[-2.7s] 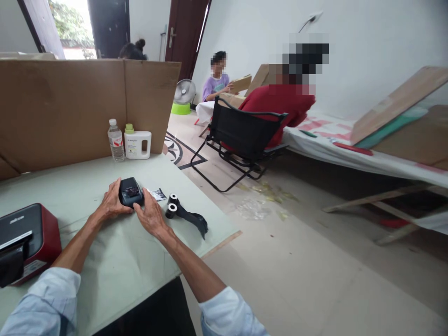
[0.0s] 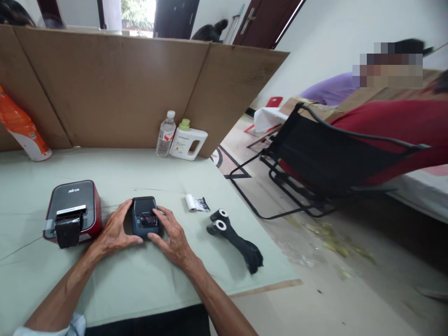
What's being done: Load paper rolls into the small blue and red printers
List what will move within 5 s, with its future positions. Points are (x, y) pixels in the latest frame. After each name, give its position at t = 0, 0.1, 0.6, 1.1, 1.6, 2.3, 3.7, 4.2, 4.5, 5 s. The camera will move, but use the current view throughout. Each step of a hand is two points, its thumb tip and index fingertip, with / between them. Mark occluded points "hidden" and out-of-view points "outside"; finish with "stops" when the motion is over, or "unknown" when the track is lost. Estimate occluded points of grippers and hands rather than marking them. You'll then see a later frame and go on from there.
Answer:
left hand: (140, 240)/(134, 200) (140, 240)/(135, 200) (139, 239)/(140, 208) (138, 238)/(141, 212) (140, 237)/(139, 207) (141, 238)/(135, 206) (140, 219)/(145, 214) (142, 227)/(135, 204) (141, 229)/(137, 216) (128, 213)/(131, 213)
right hand: (150, 232)/(152, 209) (151, 232)/(152, 210) (153, 230)/(152, 212) (153, 227)/(150, 212) (154, 224)/(149, 213) (156, 221)/(148, 214) (155, 227)/(147, 214) (154, 217)/(145, 217) (155, 219)/(145, 214) (154, 218)/(146, 212)

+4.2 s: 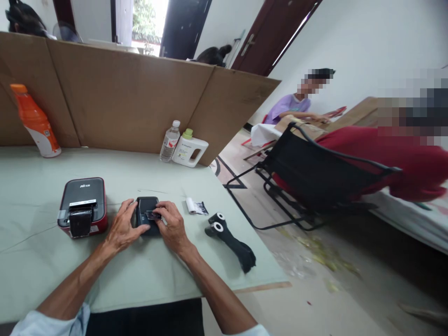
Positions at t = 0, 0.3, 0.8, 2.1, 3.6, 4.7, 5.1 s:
left hand: (146, 224)/(141, 202) (146, 226)/(142, 213) (133, 210)/(136, 211) (135, 209)/(135, 210) (136, 211)/(135, 209) (141, 212)/(148, 197) (144, 209)/(148, 195)
right hand: (158, 215)/(150, 214) (158, 217)/(150, 212) (158, 216)/(151, 210) (156, 219)/(154, 204) (156, 220)/(156, 201) (157, 220)/(157, 200) (158, 218)/(155, 206)

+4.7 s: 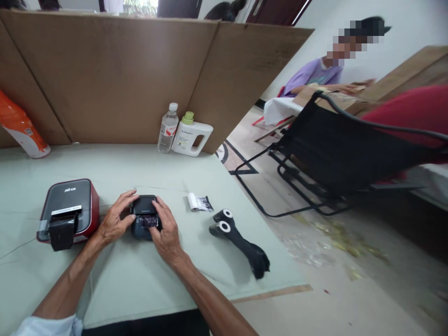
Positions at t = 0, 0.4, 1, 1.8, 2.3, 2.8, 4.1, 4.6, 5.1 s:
dark printed paper roll: hidden hidden (142, 224) (142, 224) (142, 224) (142, 224) (144, 219) (145, 218) (156, 215)
left hand: (134, 215)/(141, 198) (137, 212)/(141, 196) (137, 207)/(142, 195) (136, 198)/(141, 191) (136, 197)/(139, 189) (138, 201)/(140, 190) (136, 197)/(136, 185) stops
right hand: (152, 222)/(152, 200) (153, 221)/(148, 208) (156, 230)/(148, 222) (156, 212)/(149, 205) (152, 216)/(147, 205) (149, 215)/(145, 203) (149, 223)/(144, 215) (156, 217)/(145, 216) (168, 213)/(164, 213)

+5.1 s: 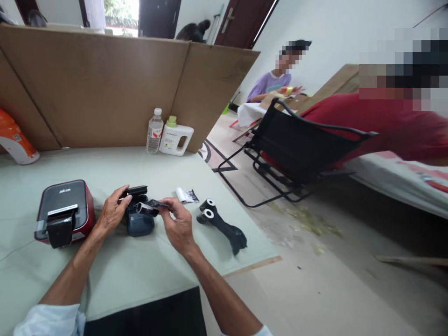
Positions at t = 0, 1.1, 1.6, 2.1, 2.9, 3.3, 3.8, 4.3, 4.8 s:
dark printed paper roll: (149, 207) (174, 215) stops
white paper roll with printed end: (186, 195) (181, 190) (174, 190) (172, 188) (169, 190) (169, 196) (168, 197) (155, 203) (140, 209)
right hand: (160, 206)/(157, 205) (178, 193)/(181, 195) (179, 193)/(179, 195) (171, 191)/(177, 195) (167, 194)/(167, 188) (167, 195)/(165, 196) (167, 199)/(166, 199) (155, 205)/(150, 202) (148, 210)/(136, 207)

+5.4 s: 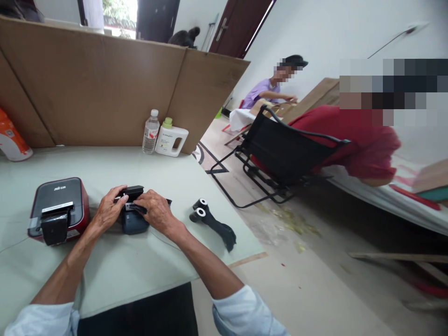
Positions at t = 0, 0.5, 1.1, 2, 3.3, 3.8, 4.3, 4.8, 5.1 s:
right hand: (138, 208)/(130, 206) (136, 217)/(130, 214) (136, 210)/(136, 199) (135, 205)/(133, 207) (133, 208)/(131, 207) stops

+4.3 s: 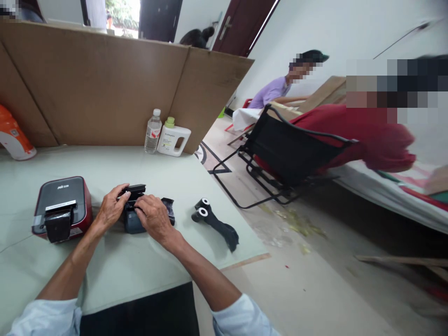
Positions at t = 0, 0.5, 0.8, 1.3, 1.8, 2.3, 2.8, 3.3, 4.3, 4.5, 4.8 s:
left hand: (128, 192)/(131, 185) (128, 192)/(131, 185) (128, 192)/(131, 185) (128, 193)/(131, 185) (128, 193)/(131, 185) (128, 193)/(131, 185) (129, 193)/(131, 186) (129, 195)/(132, 186) (130, 208)/(135, 198) (131, 209)/(135, 199) (130, 205)/(135, 199)
right hand: (137, 208)/(133, 209) (137, 207)/(133, 209) (138, 209)/(132, 207) (138, 209)/(134, 210) (138, 208)/(133, 208) (140, 206)/(134, 207) (138, 204)/(133, 206) (136, 210)/(134, 215) (137, 219)/(131, 220) (137, 221)/(131, 221) (147, 210)/(141, 201)

